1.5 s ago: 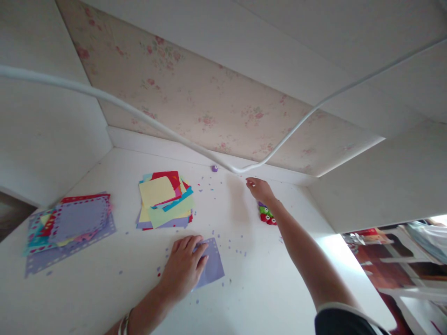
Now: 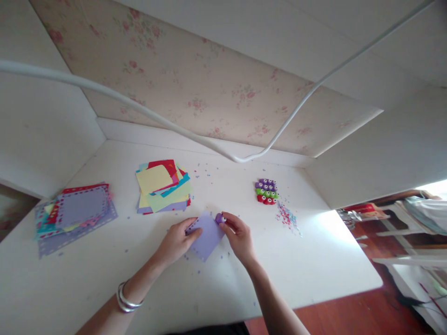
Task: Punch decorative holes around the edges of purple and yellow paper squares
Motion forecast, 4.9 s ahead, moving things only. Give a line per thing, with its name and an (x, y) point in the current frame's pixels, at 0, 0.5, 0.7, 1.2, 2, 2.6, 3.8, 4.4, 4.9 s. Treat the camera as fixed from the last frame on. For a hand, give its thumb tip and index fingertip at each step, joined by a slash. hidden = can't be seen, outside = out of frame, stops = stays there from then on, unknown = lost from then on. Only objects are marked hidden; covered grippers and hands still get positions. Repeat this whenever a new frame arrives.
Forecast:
small purple craft punch: (220, 219) (217, 217) (216, 217) (216, 218) (216, 219) (213, 225) stops
left hand: (201, 229)/(202, 221) (200, 230)/(203, 219) (200, 230)/(202, 219) (200, 229)/(202, 220) (200, 229)/(202, 222) (200, 230)/(201, 219) (206, 237)/(206, 227) stops
right hand: (222, 224)/(222, 214) (219, 223)/(219, 216) (219, 222)/(218, 216) (219, 223)/(218, 217) (218, 224)/(219, 218) (217, 229)/(213, 224) stops

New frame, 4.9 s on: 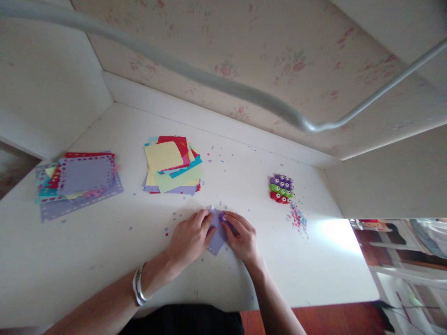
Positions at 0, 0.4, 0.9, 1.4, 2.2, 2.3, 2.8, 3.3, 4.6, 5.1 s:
small purple craft punch: (223, 217) (223, 216) (221, 217) (248, 212) (284, 172) (279, 172) (280, 177) stops
left hand: (213, 227)/(215, 216) (213, 227)/(215, 216) (213, 228)/(215, 218) (214, 230)/(215, 221) (211, 221)/(216, 212) (210, 219)/(216, 212) (209, 218)/(213, 211) (209, 217)/(210, 214) (211, 218)/(212, 215) (222, 230)/(226, 223)
right hand: (227, 224)/(223, 217) (224, 224)/(220, 220) (225, 224)/(218, 223) (248, 214)/(250, 204) (287, 171)/(283, 169) (283, 172)/(279, 170) (283, 175)/(280, 188) (248, 222)/(243, 237) (254, 217)/(242, 213) (240, 224)/(231, 219)

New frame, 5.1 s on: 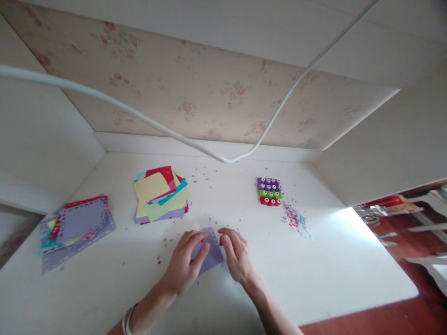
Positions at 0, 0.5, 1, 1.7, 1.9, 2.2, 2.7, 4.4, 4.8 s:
cluster of colorful craft punches: (270, 191) (270, 191) (270, 191) (270, 191) (270, 191) (270, 191) (270, 191) (272, 189) (251, 183)
small red craft punch: (263, 200) (263, 200) (263, 200) (263, 200) (263, 200) (263, 200) (263, 200) (270, 201) (247, 200)
small red craft punch: (270, 202) (270, 202) (270, 202) (270, 202) (270, 202) (270, 202) (270, 202) (276, 202) (253, 199)
left hand: (207, 245)/(211, 238) (204, 251)/(205, 263) (210, 253)/(210, 263) (207, 253)/(209, 262) (206, 253)/(206, 261) (207, 254)/(207, 262) (199, 252)/(197, 234) (265, 177)/(269, 178) (242, 173)/(245, 172)
right hand: (223, 236)/(217, 233) (203, 249)/(197, 253) (211, 249)/(207, 264) (210, 251)/(205, 260) (208, 253)/(205, 258) (209, 252)/(206, 260) (214, 230)/(210, 221) (283, 179)/(277, 178) (262, 172)/(256, 172)

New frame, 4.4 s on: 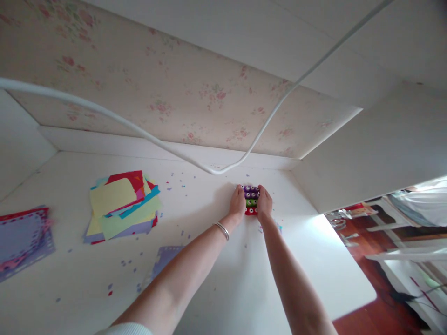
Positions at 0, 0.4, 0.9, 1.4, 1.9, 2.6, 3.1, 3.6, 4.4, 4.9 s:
cluster of colorful craft punches: (251, 198) (230, 192) (194, 174) (189, 171) stops
small red craft punch: (249, 211) (224, 210) (196, 200) (196, 200) (192, 198) (177, 188) (178, 186) (179, 186) stops
small red craft punch: (254, 211) (231, 209) (202, 209) (202, 209) (199, 207) (189, 187) (187, 186) (187, 187) (193, 188) (190, 185)
left hand: (244, 186)/(248, 186) (221, 181)/(225, 180) (184, 167)/(189, 165) (179, 174)/(184, 170) (193, 200)/(198, 195) (176, 189)/(181, 186) (173, 184)/(180, 182) (182, 187)/(182, 182) (180, 188)/(182, 184) (181, 187)/(185, 184)
right hand: (262, 188)/(257, 186) (242, 180)/(236, 180) (208, 164)/(202, 167) unknown

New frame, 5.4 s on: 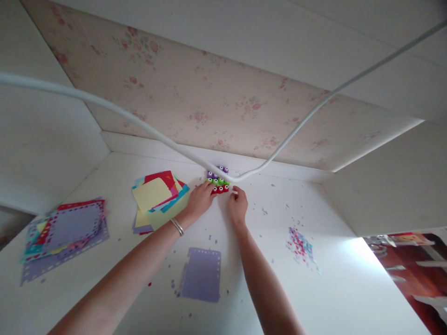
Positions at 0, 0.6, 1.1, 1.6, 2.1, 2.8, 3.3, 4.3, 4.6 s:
purple paper square: (202, 274) (202, 274) (202, 274) (202, 274) (202, 274) (202, 274) (222, 237) (215, 242) (215, 242)
small red craft punch: (214, 190) (213, 188) (212, 187) (211, 187) (210, 187) (186, 230) (193, 244) (195, 238) (195, 239)
left hand: (216, 194)/(216, 187) (217, 190)/(216, 182) (214, 189)/(212, 184) (205, 188)/(209, 183) (204, 190)/(213, 189) (189, 232)/(190, 224) (196, 249)/(198, 240) (193, 244)/(197, 234) (193, 244)/(198, 235)
right hand: (234, 194)/(231, 187) (225, 191)/(225, 187) (224, 191)/(226, 188) (230, 189)/(228, 189) (231, 212)/(226, 217) (205, 271)/(203, 244) (232, 238)/(230, 226) (225, 241)/(222, 232) (224, 241)/(221, 232)

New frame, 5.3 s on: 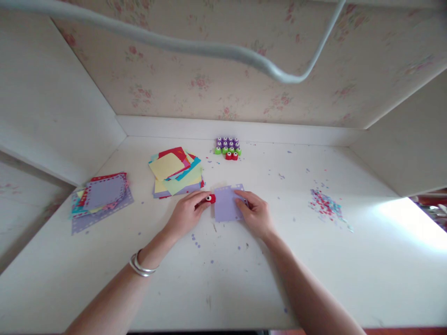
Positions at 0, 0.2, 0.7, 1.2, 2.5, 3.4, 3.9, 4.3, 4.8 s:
small red craft punch: (211, 198) (212, 199) (211, 198) (213, 198) (214, 195) (214, 197) (214, 195) (209, 195) (197, 199)
left hand: (209, 203)/(213, 195) (209, 203)/(213, 195) (210, 202)/(213, 196) (209, 203)/(213, 195) (215, 192)/(214, 195) (214, 194)/(213, 198) (217, 192)/(213, 197) (209, 190)/(208, 197) (198, 203)/(200, 196)
right hand: (238, 199)/(233, 193) (237, 202)/(231, 195) (230, 211)/(225, 202) (230, 210)/(226, 201) (231, 207)/(226, 199) stops

